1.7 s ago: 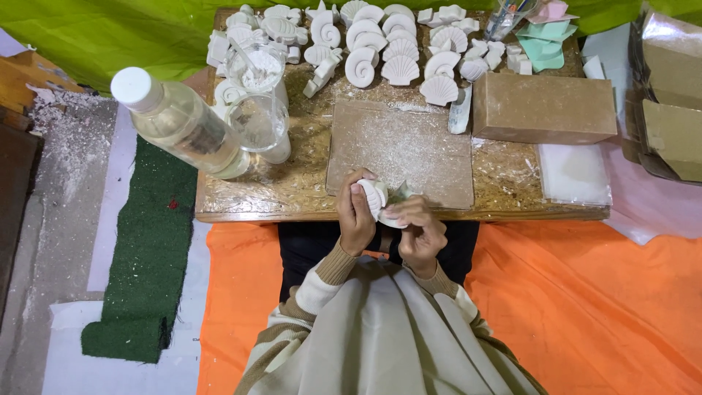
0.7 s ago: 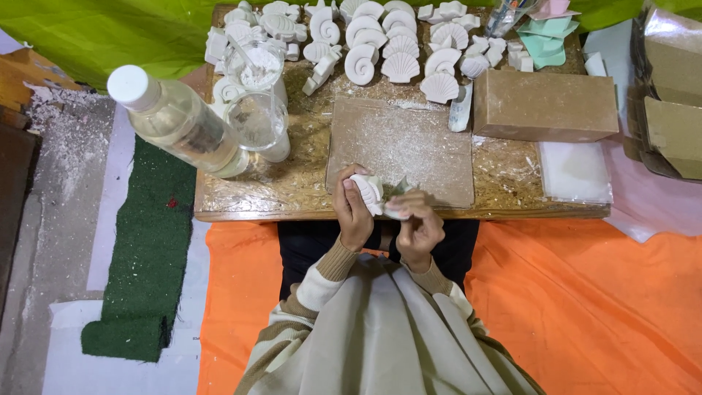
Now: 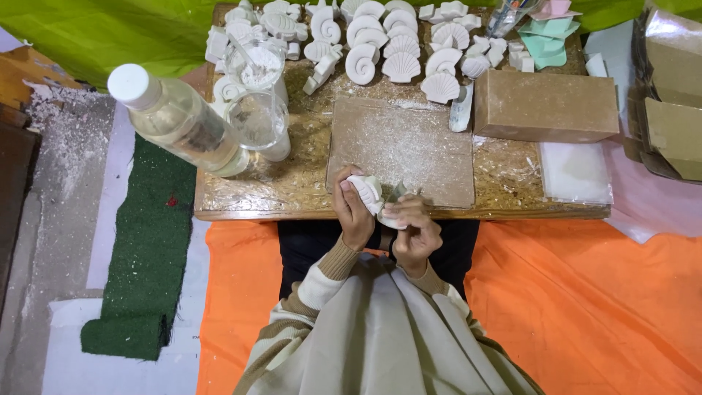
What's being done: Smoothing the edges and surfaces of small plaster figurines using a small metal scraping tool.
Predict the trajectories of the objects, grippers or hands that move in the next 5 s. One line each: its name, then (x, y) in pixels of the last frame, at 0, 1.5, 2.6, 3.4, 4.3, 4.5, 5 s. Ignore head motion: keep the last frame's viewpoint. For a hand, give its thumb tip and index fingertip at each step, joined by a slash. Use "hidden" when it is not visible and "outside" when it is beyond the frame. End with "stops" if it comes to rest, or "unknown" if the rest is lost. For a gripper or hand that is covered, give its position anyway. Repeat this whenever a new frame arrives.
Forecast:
right hand: (399, 216)/(394, 224) (400, 206)/(396, 211) (403, 219)/(395, 216) (402, 194)/(397, 212) (407, 202)/(398, 217) stops

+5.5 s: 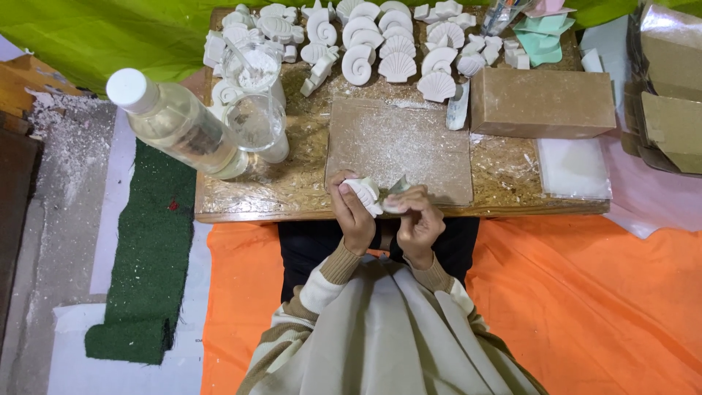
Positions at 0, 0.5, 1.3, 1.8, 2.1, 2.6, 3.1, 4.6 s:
white plaster fish figurine: (365, 194) (370, 193) (365, 191) (369, 190) (370, 190) (371, 178) (369, 182) (387, 129)
piece of sandpaper with printed backing: (396, 195) (397, 190) (394, 194) (408, 189) (399, 194) (418, 179) (410, 157) (413, 149)
left hand: (340, 185)/(357, 179) (349, 182)/(368, 176) (342, 179)/(358, 171) (343, 180)/(353, 173) (351, 180)/(357, 174) (366, 175)/(350, 175) (369, 176)/(363, 166) (380, 122)/(381, 124)
right hand: (402, 194)/(396, 211) (408, 222)/(395, 204) (406, 227)/(398, 208) (414, 191)/(409, 201) (406, 200)/(399, 209) (425, 183)/(426, 187) (416, 169)/(410, 159) (400, 119)/(403, 96)

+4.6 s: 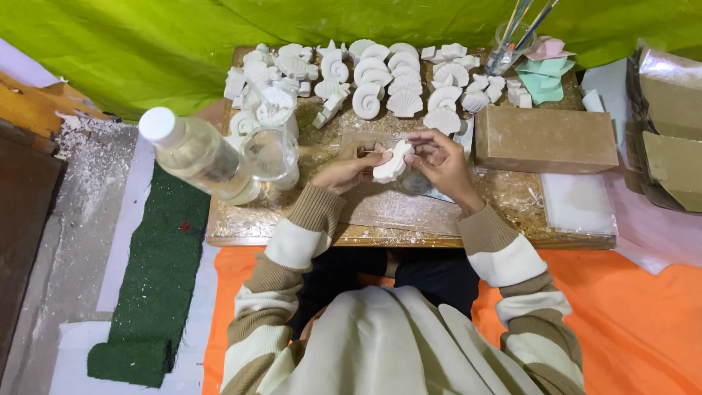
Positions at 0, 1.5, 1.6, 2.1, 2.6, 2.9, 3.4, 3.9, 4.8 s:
white plaster fish figurine: (393, 161) (386, 139) (386, 139) (387, 131) (384, 142) (384, 147) (382, 148) (386, 152) (387, 155)
piece of sandpaper with printed backing: (417, 182) (422, 177) (421, 177) (433, 120) (422, 128) (413, 136) stops
left hand: (386, 154)/(387, 155) (382, 137)/(382, 113) (386, 136)/(386, 109) (385, 133)/(380, 119) (389, 152)/(390, 133) (394, 157)/(397, 136) (392, 155)/(390, 139) stops
right hand: (405, 153)/(409, 131) (410, 192)/(412, 175) (416, 185)/(413, 174) (439, 110)/(438, 114) (434, 125)/(427, 136) (419, 144)/(412, 153) (420, 145)/(410, 155) stops

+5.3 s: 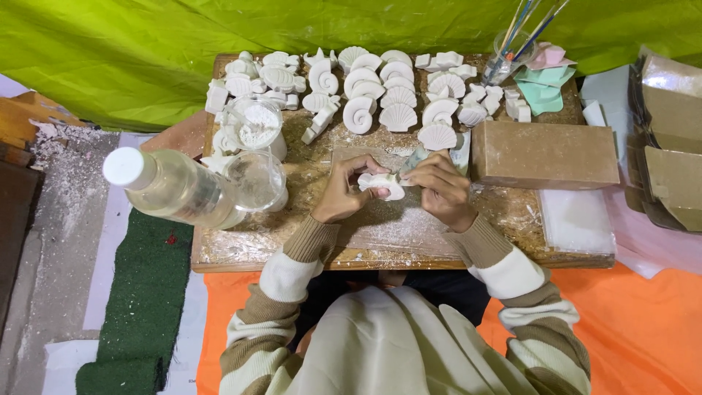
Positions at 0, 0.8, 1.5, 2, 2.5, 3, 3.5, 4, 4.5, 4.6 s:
right hand: (421, 172)/(408, 185) (420, 173)/(408, 184) (422, 170)/(412, 187) (418, 179)/(405, 187) (415, 186)/(401, 192) (427, 172)/(410, 175) (429, 169)/(413, 180) (422, 176)/(408, 191) stops

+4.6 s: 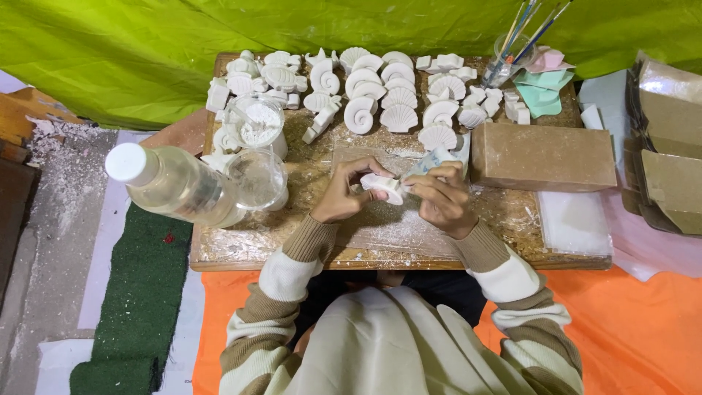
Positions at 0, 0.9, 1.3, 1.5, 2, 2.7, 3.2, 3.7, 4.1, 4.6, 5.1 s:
piece of sandpaper with printed backing: (423, 167) (431, 162) (424, 156) (422, 154) (419, 155) (405, 188) (395, 194) (398, 194) (396, 201) stops
left hand: (389, 193)/(389, 176) (387, 186)/(381, 165) (379, 165)/(383, 156) (377, 163)/(384, 157) (377, 161)/(381, 176) (354, 150)/(371, 163) (365, 168)/(372, 177) stops
right hand: (421, 180)/(409, 192) (443, 155)/(450, 152) (449, 151)/(454, 139) (447, 146)/(456, 132) (440, 155)/(453, 133) (399, 185)/(407, 186) (405, 196)/(393, 199) (404, 198)/(396, 200) (401, 204)/(393, 209) stops

